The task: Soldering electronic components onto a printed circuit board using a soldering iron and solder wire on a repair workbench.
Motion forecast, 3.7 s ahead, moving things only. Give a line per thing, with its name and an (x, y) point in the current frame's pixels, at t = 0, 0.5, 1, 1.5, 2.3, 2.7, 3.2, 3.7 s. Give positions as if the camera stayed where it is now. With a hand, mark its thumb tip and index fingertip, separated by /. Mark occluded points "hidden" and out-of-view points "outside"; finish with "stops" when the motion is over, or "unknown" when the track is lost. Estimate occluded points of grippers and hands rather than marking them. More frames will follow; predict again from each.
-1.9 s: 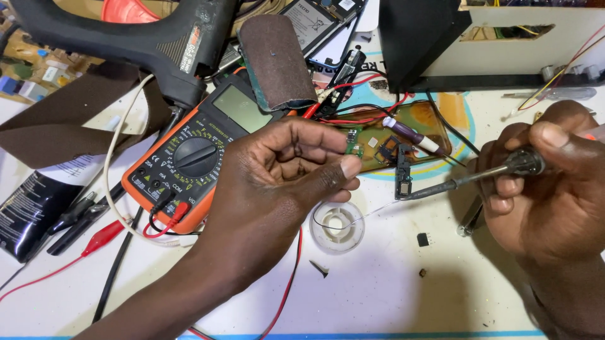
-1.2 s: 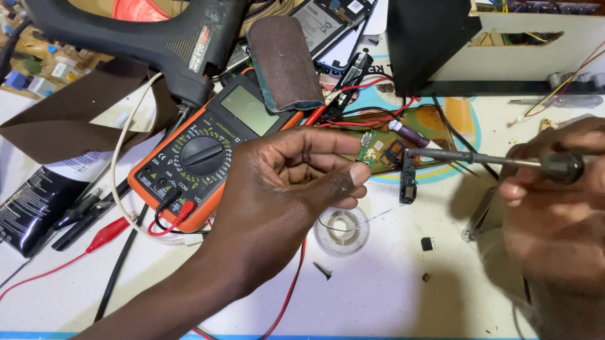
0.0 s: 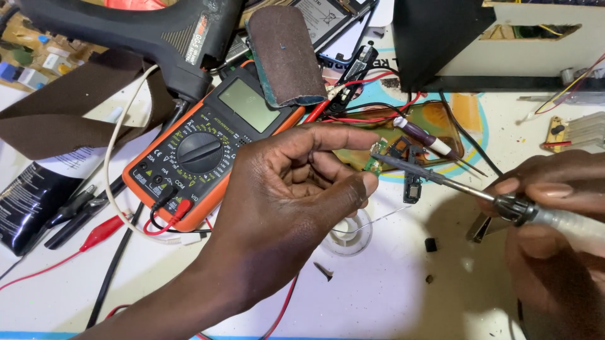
soldering iron: (515, 209) (521, 210) (509, 219) (515, 223) (516, 222) (501, 224) (576, 197) (572, 200)
left hand: (372, 178)/(377, 145) (373, 180)/(377, 145) (371, 179)/(376, 144) (372, 175)/(374, 142) (371, 177)/(376, 144) (372, 177)/(374, 139) (373, 176)/(362, 142) (373, 176)/(362, 141)
right hand: (547, 220)/(535, 193) (551, 226)/(538, 193) (518, 221)/(519, 219) (541, 229)/(521, 222) (535, 227)/(517, 209) (523, 240)/(528, 208) (554, 200)/(566, 195) (587, 169)/(578, 193)

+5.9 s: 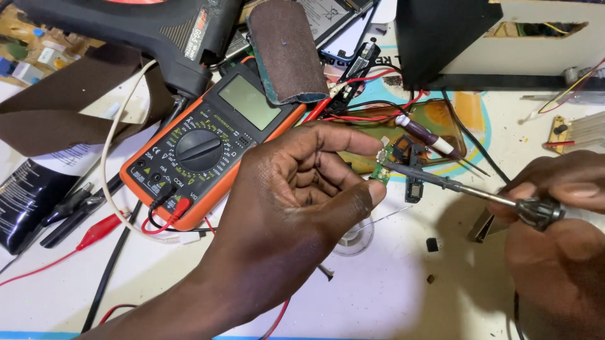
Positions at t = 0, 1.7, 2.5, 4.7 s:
soldering iron: (537, 212) (523, 225) (529, 224) (579, 217)
right hand: (558, 218)/(558, 185) (540, 233)/(538, 216) (566, 235)/(551, 222) (531, 199)/(590, 233)

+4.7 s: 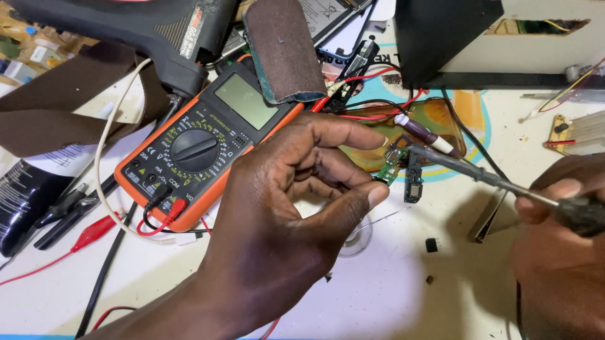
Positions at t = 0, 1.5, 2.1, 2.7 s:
soldering iron: (579, 214) (576, 201) stops
right hand: (530, 196)/(589, 230) (597, 181)/(578, 184) (593, 192)/(579, 185) (595, 188)/(579, 187)

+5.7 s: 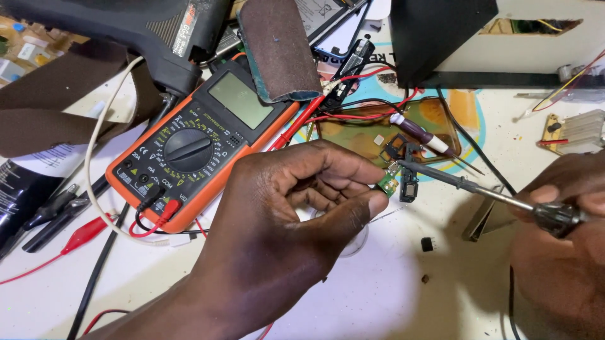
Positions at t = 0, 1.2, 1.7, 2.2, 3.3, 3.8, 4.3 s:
soldering iron: (554, 217) (598, 169) (566, 221) (585, 206) (561, 192) (559, 191) (580, 188)
small green circuit board: (389, 179) (389, 173) (389, 171) (387, 179) (378, 198) (377, 198) (379, 189)
left hand: (382, 195)/(384, 187) (373, 188)/(379, 175) (378, 185)/(380, 175) (369, 181)/(385, 171) (359, 186)/(380, 186) (360, 185)/(379, 186) (362, 175)/(374, 173)
right hand: (563, 204)/(541, 215) outside (577, 192)/(581, 218) (547, 177)/(558, 203) outside/(568, 177) outside/(566, 175) (553, 205)/(544, 198)

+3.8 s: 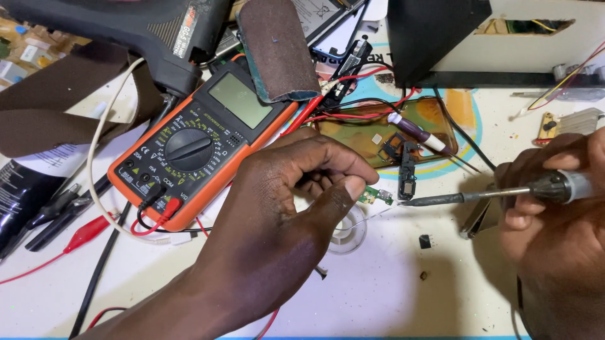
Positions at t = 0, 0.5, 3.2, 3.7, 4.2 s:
soldering iron: (551, 187) (576, 186) (542, 214) (541, 218) (571, 180)
small green circuit board: (373, 195) (375, 186) (370, 176) stops
left hand: (356, 182)/(375, 183) (359, 172)/(371, 170) (352, 166)/(365, 162) (354, 165)/(366, 163) (356, 168)/(367, 160)
right hand: (599, 137)/(558, 171) (549, 203)/(540, 196) (540, 191)/(582, 192) (547, 213)/(529, 227) (599, 169)/(560, 172)

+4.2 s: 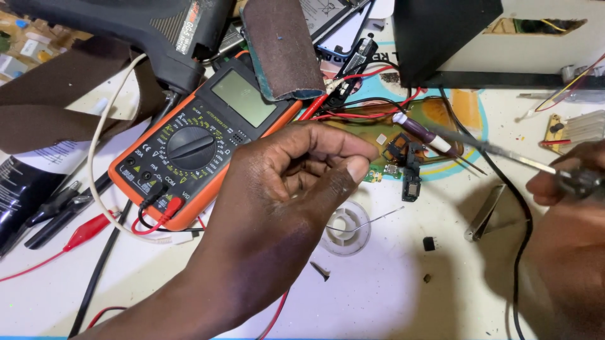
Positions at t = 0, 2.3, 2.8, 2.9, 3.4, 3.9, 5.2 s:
soldering iron: (577, 181) (552, 264) (550, 262) (551, 263) (518, 134) (502, 158) (512, 165)
small green circuit board: (380, 174) (373, 181) (378, 184) (378, 185) (407, 199) (416, 213) (421, 218)
left hand: (363, 166)/(374, 157) (370, 191)/(376, 173) (375, 199)/(374, 154) (373, 200)/(373, 155) (400, 219)/(383, 159) (410, 233)/(403, 168) (415, 241)/(411, 197)
right hand: outside/(566, 172) (527, 227)/(540, 257) (550, 227)/(524, 249) (523, 205)/(547, 248) (472, 219)/(509, 162) (441, 214)/(478, 192) (450, 232)/(500, 187)

